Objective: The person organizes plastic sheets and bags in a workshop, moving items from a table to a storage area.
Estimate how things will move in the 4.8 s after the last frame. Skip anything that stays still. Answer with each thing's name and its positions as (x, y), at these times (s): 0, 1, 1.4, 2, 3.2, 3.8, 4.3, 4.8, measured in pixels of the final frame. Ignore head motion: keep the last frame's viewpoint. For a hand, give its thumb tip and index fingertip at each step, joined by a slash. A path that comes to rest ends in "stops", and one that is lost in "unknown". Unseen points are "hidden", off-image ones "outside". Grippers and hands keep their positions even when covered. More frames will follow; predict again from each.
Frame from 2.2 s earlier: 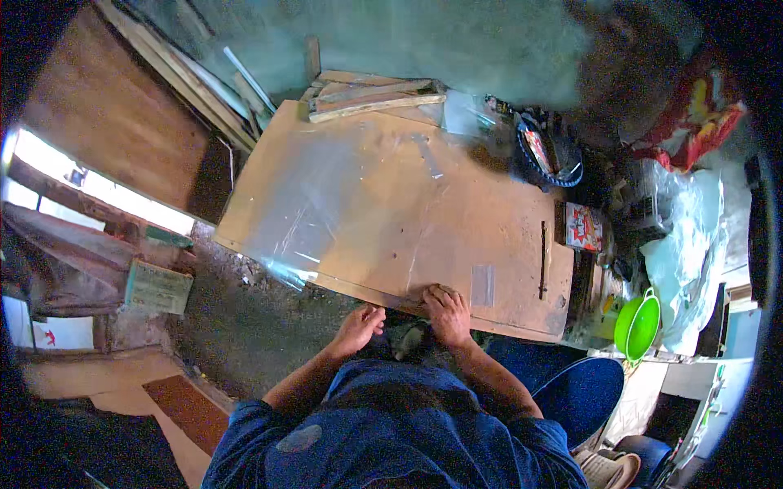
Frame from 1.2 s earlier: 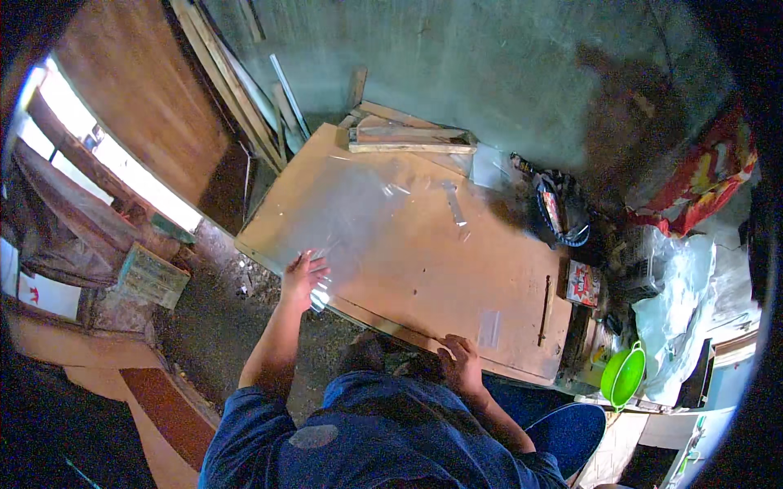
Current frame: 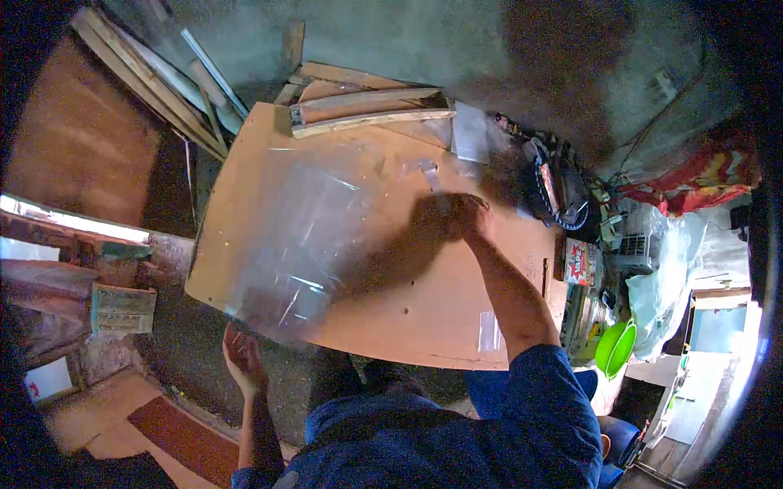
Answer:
large clear plastic sheet: hidden hidden hidden (459, 132) (494, 118) (415, 393) (440, 394) (450, 393)
left hand: (247, 343)/(229, 327) (269, 359)/(261, 345) (280, 363)/(270, 348) (277, 369)/(268, 358) (273, 373)/(268, 364) (384, 367)/(401, 344) (436, 397)/(453, 376) (448, 387)/(443, 383)
right hand: (458, 214)/(460, 198) (469, 206)/(470, 204) (488, 200)/(488, 203) (467, 170)/(470, 171) (522, 107)/(523, 102) (443, 370)/(441, 369) (466, 387)/(456, 365) (470, 379)/(466, 374)

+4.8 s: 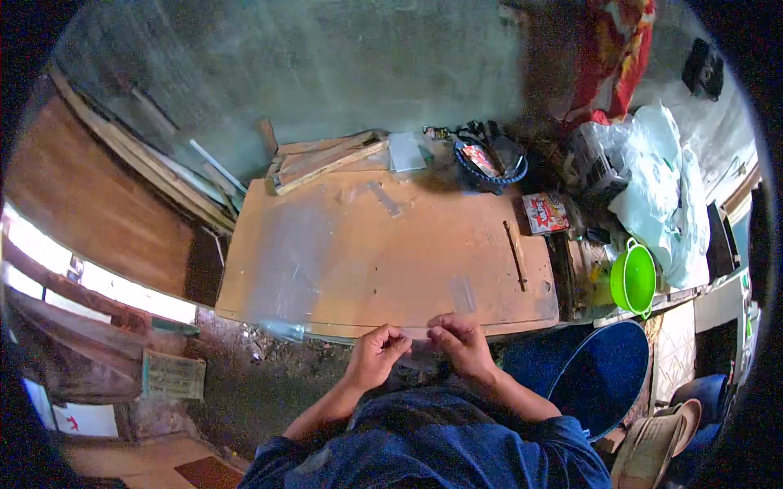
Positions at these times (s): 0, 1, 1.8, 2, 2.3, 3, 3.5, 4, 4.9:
large clear plastic sheet: (417, 347) (436, 363) (441, 380) (451, 388) (441, 385) (425, 340) (402, 298) (411, 317) (398, 269)
left hand: (410, 339)/(408, 339) (424, 347)/(430, 341) (427, 361)/(431, 352) (452, 381)/(459, 369) (434, 377)/(440, 366) (393, 336)/(408, 338) (364, 297)/(370, 294) (391, 312)/(399, 310) (393, 325)/(386, 297)
right hand: (435, 331)/(431, 328) (460, 338)/(462, 339) (461, 371)/(441, 360) (438, 381)/(425, 374) (438, 350)/(437, 349) (459, 334)/(454, 340) (471, 334)/(470, 336) (438, 283)/(437, 287) (448, 207)/(458, 195)

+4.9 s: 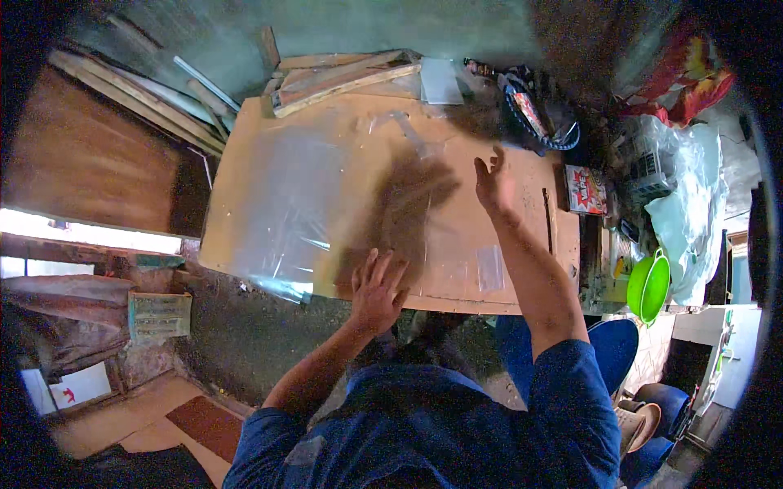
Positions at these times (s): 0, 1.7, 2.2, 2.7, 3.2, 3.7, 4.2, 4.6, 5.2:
small clear plastic bag: (489, 268) (489, 268) (485, 261) (450, 313) (454, 329) (450, 335) (454, 329) (467, 320) (494, 323)
small clear plastic pieces: hidden hidden hidden hidden hidden hidden hidden (427, 312) (455, 271)
left hand: (405, 291)/(401, 258) (402, 323)/(394, 288) (409, 329)/(402, 296) (440, 299)/(449, 303) (447, 315)/(444, 315) (440, 315)/(437, 319) (423, 305)/(428, 306) (412, 302)/(416, 303) (444, 250)/(447, 254)
right hand: (481, 159)/(494, 147) (489, 289)/(496, 270) (491, 279)/(491, 270) (467, 342)/(462, 328) (461, 323)/(457, 314) (455, 322)/(452, 321) (464, 314)/(463, 319) (482, 296)/(480, 301) (507, 307)/(504, 310)

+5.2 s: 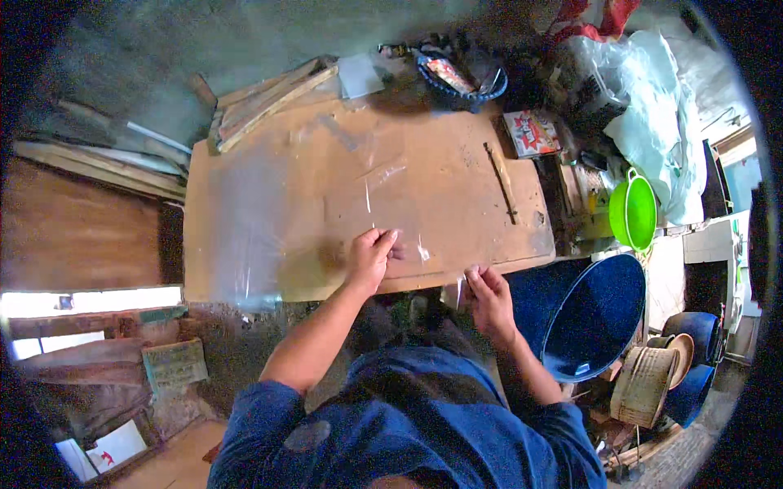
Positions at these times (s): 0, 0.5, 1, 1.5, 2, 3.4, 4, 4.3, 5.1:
small clear plastic bag: (456, 291) (486, 321) (480, 318) (473, 317) (437, 285) (451, 311) (381, 332) (362, 357) (386, 331)
small clear plastic pieces: (411, 248) (437, 141) (421, 118) hidden hidden hidden hidden hidden hidden
left hand: (394, 230)/(399, 234) (428, 130)/(428, 132) (425, 123)/(412, 108) (418, 122)/(412, 107) (430, 292)/(431, 285) (422, 447)/(433, 446) outside (337, 358)/(330, 324) (381, 320)/(378, 322)
right hand: (472, 273)/(471, 276) (491, 318)/(490, 322) (485, 319)/(483, 322) (477, 317)/(474, 317) (444, 293)/(440, 296) (466, 296)/(462, 299) (391, 321)/(391, 322) (370, 344)/(369, 342) (399, 335)/(399, 338)

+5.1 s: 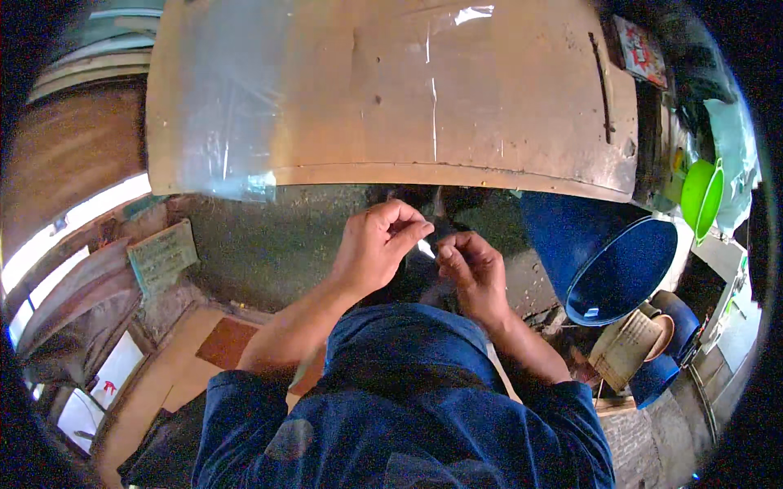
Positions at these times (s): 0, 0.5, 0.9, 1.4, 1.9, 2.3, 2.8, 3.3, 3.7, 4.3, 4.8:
small clear plastic bag: (431, 244) (443, 220) (431, 205) hidden hidden hidden hidden hidden hidden hidden hidden
left hand: (426, 226)/(418, 226) (404, 176)/(395, 128) (390, 174)/(383, 129) (448, 228)/(441, 182) (453, 227)/(443, 174) (452, 225)/(443, 172) (449, 223)/(435, 173) (436, 222)/(425, 173) (443, 224)/(432, 173) (453, 227)/(440, 187) (454, 226)/(443, 180)
right hand: (444, 249)/(442, 252) (460, 231)/(456, 232) (454, 202)/(450, 206) (451, 192)/(445, 195) (456, 194)/(451, 195) (456, 194)/(451, 194) (517, 203)/(523, 198) (613, 140)/(617, 136) (616, 141)/(617, 139) (458, 163)/(456, 155) (456, 168)/(446, 153)

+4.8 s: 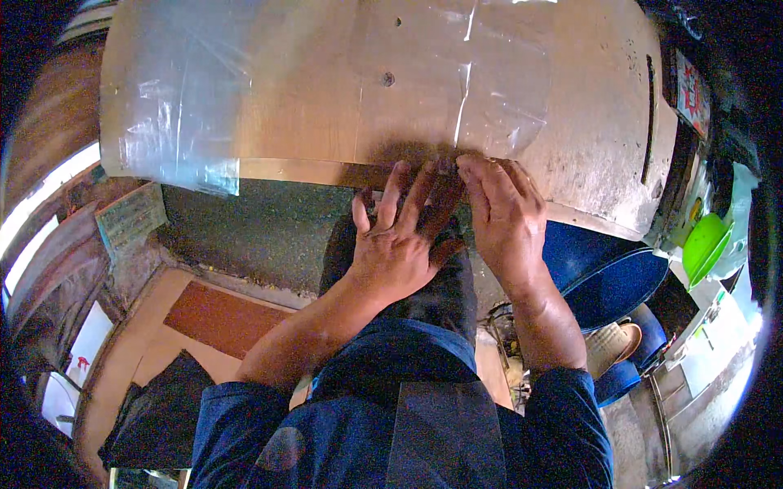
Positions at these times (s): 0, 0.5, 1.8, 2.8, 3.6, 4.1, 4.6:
large clear plastic sheet: (465, 73) (465, 73) (465, 73) (465, 73) (450, 62) (445, 67) (425, 224)
left hand: (456, 244)/(453, 189) (457, 249)/(455, 185) (423, 271)/(410, 228) (457, 230)/(458, 171) (359, 158)/(366, 166) (355, 149)/(368, 167) (357, 259)/(384, 253)
right hand: (475, 182)/(467, 162) (524, 225)/(530, 215) (487, 192)/(488, 177) (549, 229)/(554, 222) (640, 167)/(643, 163) (547, 226)/(545, 215) (488, 252)/(471, 258)

